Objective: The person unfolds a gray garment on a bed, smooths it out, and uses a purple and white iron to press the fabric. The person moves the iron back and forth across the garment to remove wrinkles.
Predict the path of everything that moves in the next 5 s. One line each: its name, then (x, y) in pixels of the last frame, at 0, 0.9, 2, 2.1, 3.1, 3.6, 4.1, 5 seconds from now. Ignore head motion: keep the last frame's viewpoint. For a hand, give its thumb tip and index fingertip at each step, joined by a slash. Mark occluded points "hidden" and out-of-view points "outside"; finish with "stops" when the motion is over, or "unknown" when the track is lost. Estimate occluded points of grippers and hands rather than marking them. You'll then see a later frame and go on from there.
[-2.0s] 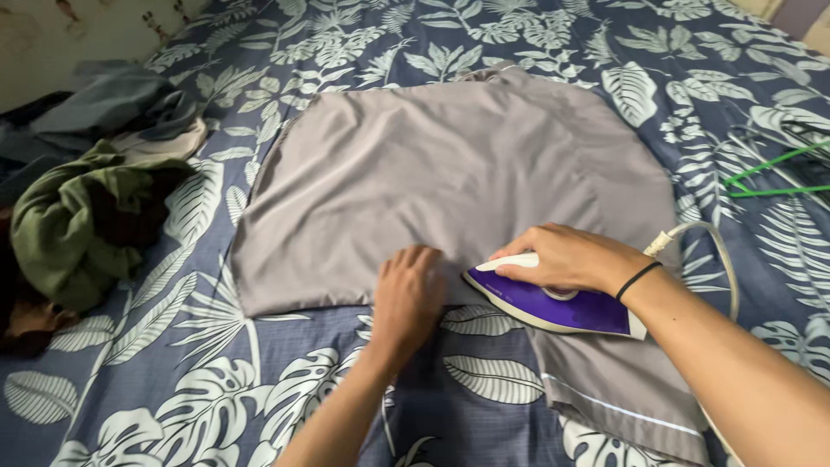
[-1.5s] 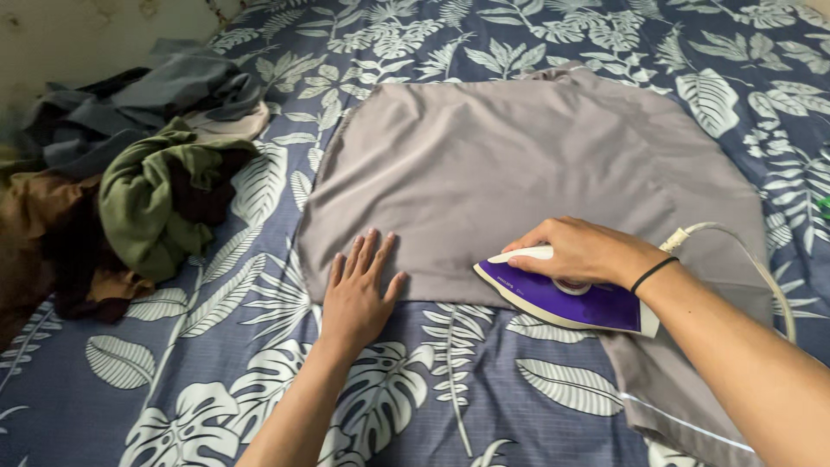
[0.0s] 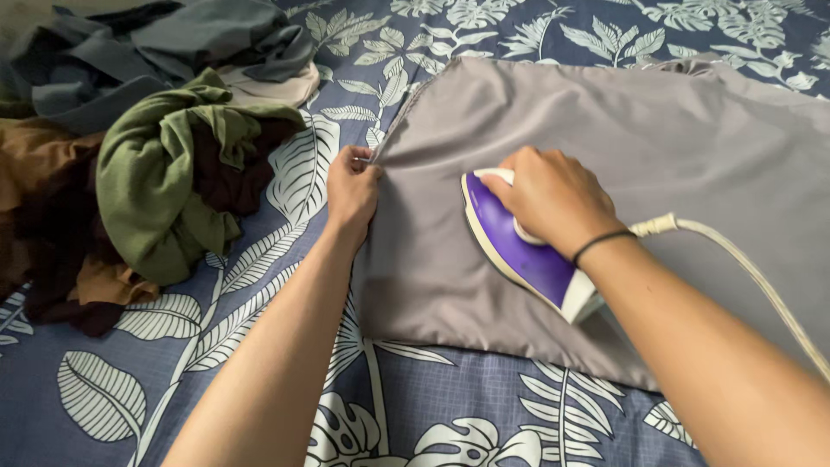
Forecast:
purple and white iron: (532, 246) (493, 321) (447, 288) (448, 300) (493, 264) (517, 307) (528, 332) (594, 317)
gray short-sleeved shirt: (635, 195) (641, 211) stops
left hand: (378, 168)/(373, 158) (370, 274)/(356, 232) (359, 272)/(355, 234) (359, 273)/(357, 234) (356, 282)/(371, 238) (368, 278)/(376, 238) (446, 246)/(450, 209) (465, 262)/(460, 222)
right hand: (483, 180)/(503, 189) (433, 270)/(444, 261) (389, 246)/(396, 230) (389, 260)/(395, 242) (450, 214)/(471, 206) (464, 257)/(476, 242) (481, 276)/(505, 269) (544, 260)/(558, 255)

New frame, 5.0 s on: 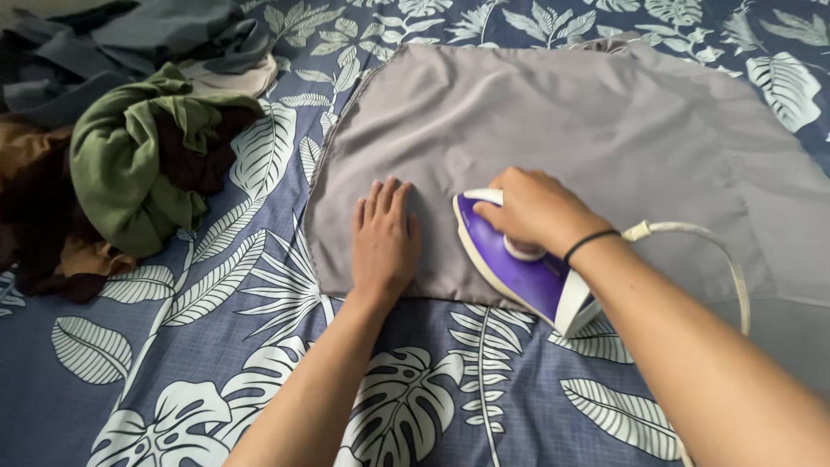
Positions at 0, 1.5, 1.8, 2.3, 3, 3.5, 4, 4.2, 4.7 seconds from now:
purple and white iron: (524, 259) (678, 297) (615, 301) (509, 298) (602, 306) (527, 308) (435, 301) (416, 299) (452, 297)
gray short-sleeved shirt: (564, 162) (564, 162) (564, 162) (556, 171) (552, 178) (536, 185) (522, 183) (522, 182) (553, 179)
left hand: (412, 220)/(406, 184) (378, 253)/(365, 212) (298, 274)/(276, 278) (332, 291)/(316, 288) (337, 293)/(316, 297) (334, 291)/(309, 290) (328, 292)/(313, 293) (330, 292)/(317, 297) (335, 295)/(319, 295)
right hand: (479, 212)/(493, 209) (609, 253)/(611, 251) (549, 261)/(554, 260) (445, 266)/(459, 267) (531, 267)/(536, 260) (463, 275)/(475, 271) (375, 276)/(389, 262) (361, 279)/(373, 263) (395, 277)/(409, 259)

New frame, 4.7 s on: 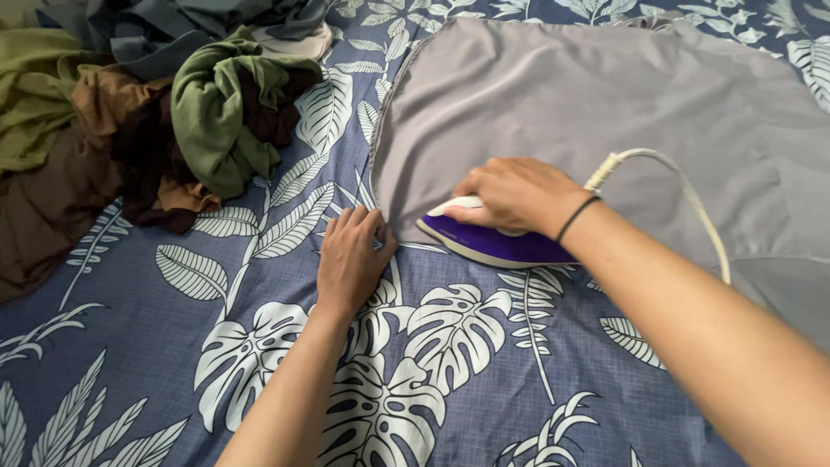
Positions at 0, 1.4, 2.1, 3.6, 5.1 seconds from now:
purple and white iron: (501, 237) (661, 247) outside outside outside
gray short-sleeved shirt: (603, 136) (607, 145) (607, 145) (607, 145) (670, 149)
left hand: (391, 233)/(378, 232) (431, 215)/(421, 200) (696, 300)/(673, 274) (710, 236)/(718, 191) (691, 300)/(676, 294)
right hand: (451, 215)/(461, 203) (608, 215)/(615, 212) (775, 235)/(794, 247) outside (755, 274)/(773, 285)

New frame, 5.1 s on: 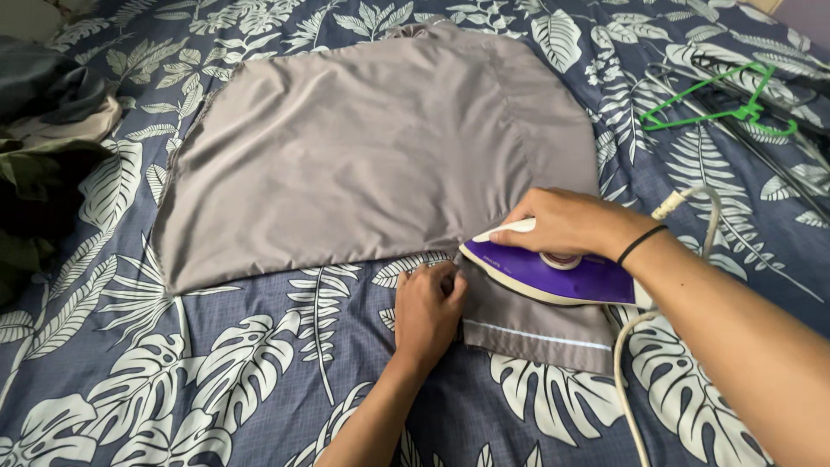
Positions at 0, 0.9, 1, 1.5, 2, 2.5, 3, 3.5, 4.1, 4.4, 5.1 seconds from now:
purple and white iron: (555, 270) (559, 293) (550, 283) (510, 235) (560, 178) (577, 208) (574, 184) (575, 215) (555, 179) (558, 210) (528, 184)
gray short-sleeved shirt: (396, 153) (382, 146) (369, 147) stops
left hand: (462, 276)/(456, 273) (457, 274)/(447, 261) (461, 265)/(452, 243) (464, 211)/(458, 168) (460, 208)/(455, 167) (461, 206)/(453, 165) (463, 204)/(455, 163) (473, 173)/(472, 154) (471, 167)/(473, 148) (469, 170)/(472, 152) (467, 172)/(468, 153)
right hand: (492, 240)/(518, 244) (504, 239)/(520, 237) (501, 223)/(512, 222) (475, 172)/(494, 182) (533, 124)/(553, 133) (539, 149)/(554, 156) (547, 122)/(562, 125) (541, 162)/(535, 154) (525, 121)/(541, 127) (523, 155)/(533, 157) (498, 131)/(513, 133)

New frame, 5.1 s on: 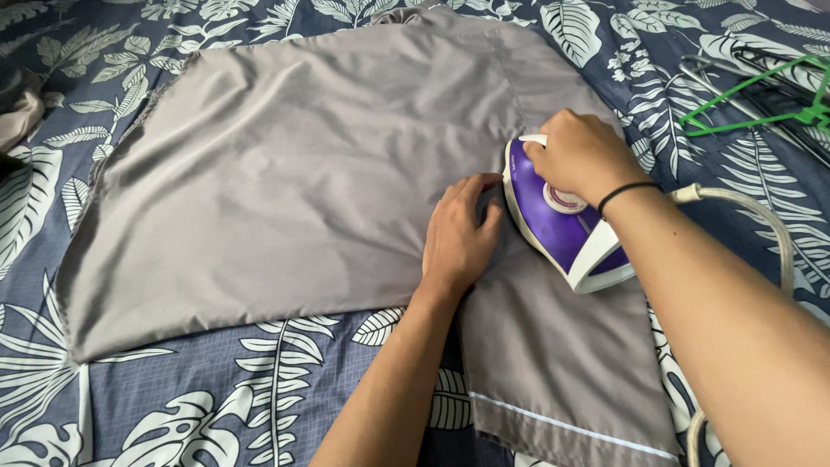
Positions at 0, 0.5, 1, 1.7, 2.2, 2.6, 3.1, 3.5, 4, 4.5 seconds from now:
purple and white iron: (564, 214) (573, 255) (548, 249) (529, 283) (494, 246) (522, 247) (434, 278) (415, 288) (417, 295) (277, 326)
left hand: (494, 203)/(495, 179) (475, 198)/(476, 177) (429, 200)/(434, 176) (415, 205)/(419, 181) (411, 204)/(413, 182) (405, 210)/(401, 183) (306, 245)/(294, 214) (235, 271)/(223, 239) (139, 290)/(124, 257) (108, 295)/(108, 264)
right hand: (530, 148)/(547, 151) (523, 192)/(534, 192) (498, 189)/(509, 185) (471, 221)/(482, 216) (449, 185)/(465, 184) (454, 196)/(458, 192) (350, 250)/(375, 245) (333, 267)/(361, 255) (334, 267)/(360, 271) (182, 319)/(229, 304)

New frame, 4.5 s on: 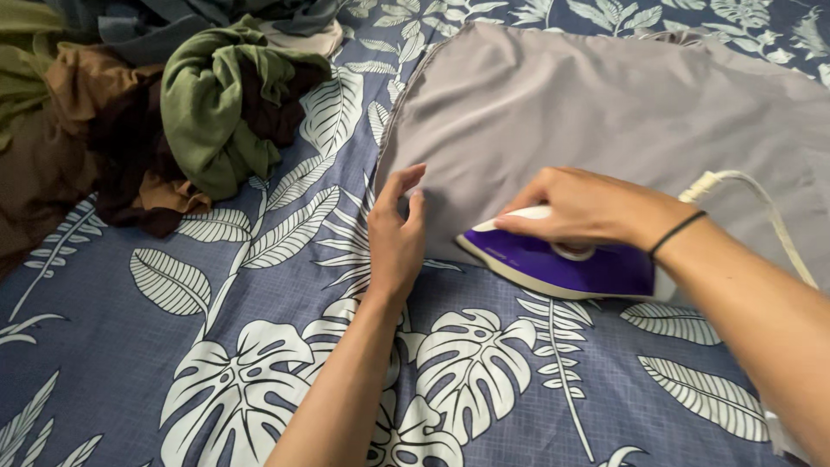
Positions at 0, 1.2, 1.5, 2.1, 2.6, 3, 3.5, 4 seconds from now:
purple and white iron: (568, 259) (559, 262) (498, 241) (492, 201) (501, 219) (480, 168) (482, 203) (469, 187)
gray short-sleeved shirt: (622, 149) (622, 149) (622, 149) (622, 149) (604, 144) (579, 134) stops
left hand: (419, 193)/(421, 169) (423, 197)/(421, 171) (424, 198)/(413, 164) (434, 195)/(416, 159) (395, 143)/(397, 122) (398, 143)/(406, 133) (391, 140)/(395, 120) (389, 146)/(379, 149)
right hand: (495, 228)/(510, 230) (500, 234)/(501, 214) (452, 198)/(462, 180) (440, 154)/(459, 142) (456, 168)/(453, 158) (443, 114)/(455, 115) (435, 157)/(440, 152) (423, 141)/(440, 135)

